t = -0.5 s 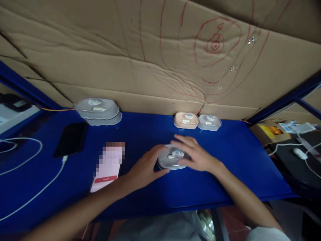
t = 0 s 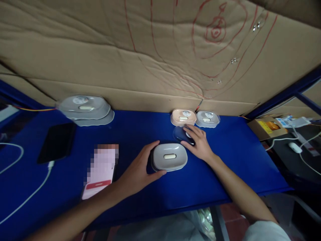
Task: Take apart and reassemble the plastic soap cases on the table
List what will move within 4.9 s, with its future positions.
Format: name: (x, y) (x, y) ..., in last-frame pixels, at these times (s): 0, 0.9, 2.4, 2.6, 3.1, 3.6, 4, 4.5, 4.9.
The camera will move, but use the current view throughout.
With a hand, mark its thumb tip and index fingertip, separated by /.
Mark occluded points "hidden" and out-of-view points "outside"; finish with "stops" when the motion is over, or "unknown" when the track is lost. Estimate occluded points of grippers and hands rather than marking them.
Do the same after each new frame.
gray soap case tray: (170, 157) (187, 128) (156, 164) (157, 165) (194, 154) (236, 124) (207, 121) (194, 121) (194, 121)
clear lid of gray soap case: (183, 134) hidden (158, 160) (160, 161) (194, 150) (236, 121) (207, 118) (196, 117) (196, 117)
cream base of gray soap case: (170, 158) (161, 152) (162, 162) (173, 159) (195, 153) (236, 126) (221, 124) (195, 121) (195, 121)
pink soap case tray: (183, 118) (183, 118) (183, 118) (183, 118) (183, 118) (169, 134) (168, 150) (165, 158) (161, 155)
clear lid of pink soap case: (184, 116) (184, 116) (184, 116) (184, 116) (184, 116) (170, 131) (169, 147) (178, 137) (177, 137)
cream base of pink soap case: (183, 119) (183, 119) (183, 119) (183, 119) (183, 119) (169, 135) (168, 151) (165, 158) (162, 168)
left hand: (163, 169)/(159, 142) (156, 151)/(159, 145) (154, 149)/(164, 147) (154, 149)/(164, 147) (177, 139)/(181, 124) (162, 143)/(166, 132) (158, 159)/(162, 141) (157, 172)/(161, 146) (162, 169)/(156, 140)
right hand: (182, 143)/(182, 129) (200, 131)/(189, 131) (167, 177)/(162, 156) (165, 177)/(161, 157) (193, 162)/(192, 149) (235, 129)/(236, 120) (198, 137)/(201, 121) (181, 148)/(180, 133) (171, 169)/(166, 154)

